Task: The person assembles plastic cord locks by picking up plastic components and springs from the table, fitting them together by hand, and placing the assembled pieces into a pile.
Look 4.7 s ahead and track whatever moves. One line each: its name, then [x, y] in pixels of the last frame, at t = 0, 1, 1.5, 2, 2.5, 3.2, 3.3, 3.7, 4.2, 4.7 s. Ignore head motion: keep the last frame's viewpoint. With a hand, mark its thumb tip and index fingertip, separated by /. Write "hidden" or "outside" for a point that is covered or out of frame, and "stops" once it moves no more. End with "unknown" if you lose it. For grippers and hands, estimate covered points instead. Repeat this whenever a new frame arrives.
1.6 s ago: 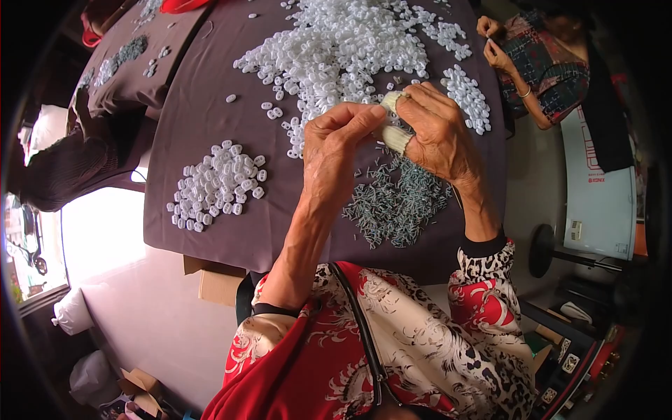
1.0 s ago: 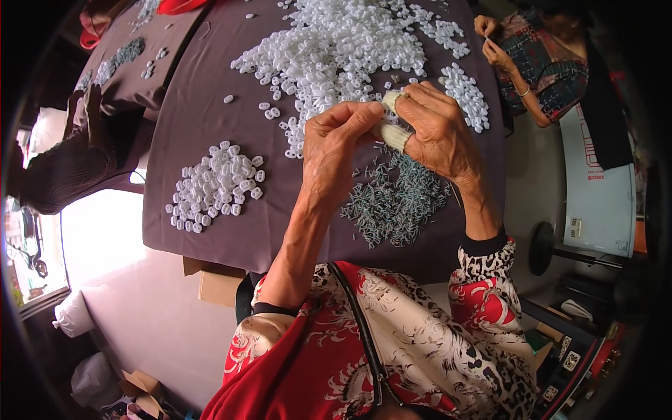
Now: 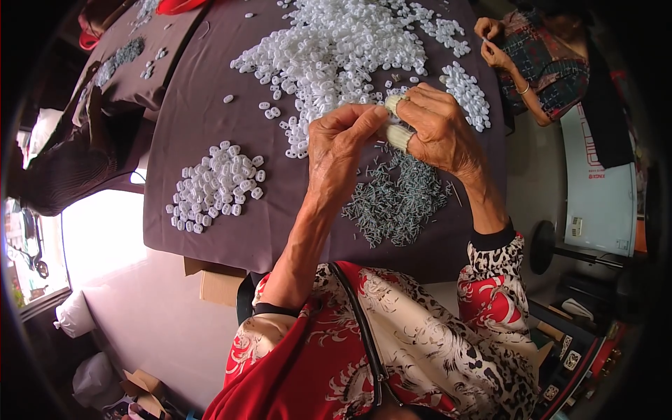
white plastic cord lock: [391, 115] [390, 110] [392, 105] [397, 106] [404, 106] [407, 107] [402, 108] stops
left hand: [379, 110]/[386, 117] [373, 105]/[383, 110] [378, 111]/[387, 107] [379, 109]/[388, 106] [387, 109]/[396, 113] [386, 105]/[395, 113] [385, 104]/[394, 113] [384, 101]/[394, 107] [384, 99]/[395, 106] [385, 95]/[393, 109]
right hand: [401, 126]/[406, 116] [404, 121]/[399, 96] [404, 118]/[400, 91] [412, 121]/[409, 96] [431, 126]/[410, 93] [423, 115]/[413, 101] [421, 114]/[409, 102] [423, 107]/[410, 100] [420, 109]/[409, 100] [412, 122]/[409, 96]

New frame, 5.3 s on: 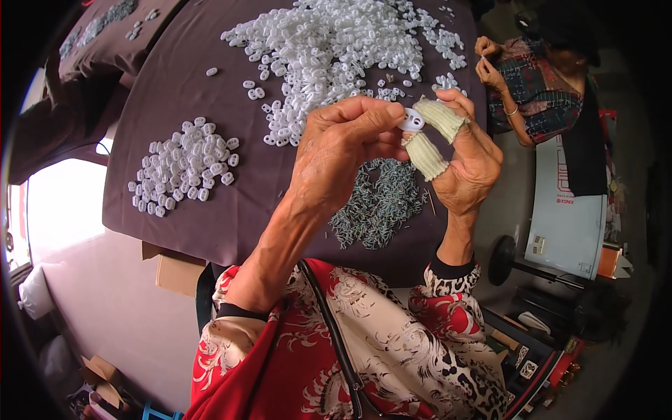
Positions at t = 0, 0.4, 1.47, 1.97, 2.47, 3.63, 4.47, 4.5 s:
white plastic cord lock: [412, 120] [414, 121] [417, 123] [418, 122] [417, 124] [375, 107] hidden hidden
right hand: [420, 137]/[428, 115] [420, 144]/[431, 109] [412, 135]/[428, 104] [414, 133]/[427, 105] [412, 136]/[426, 107] [403, 134]/[420, 103] [353, 146]/[349, 136] [350, 146]/[347, 138]

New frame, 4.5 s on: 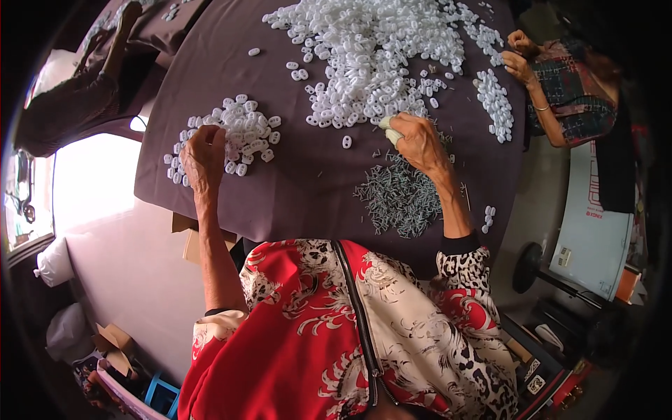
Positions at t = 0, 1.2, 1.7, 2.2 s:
left hand: [221, 130]/[215, 128] [337, 125]/[336, 119] [375, 156]/[373, 158] [328, 137]/[326, 131]
right hand: [392, 133]/[389, 125] [392, 136]/[385, 124] [391, 151]/[382, 138] [403, 147]/[389, 138]

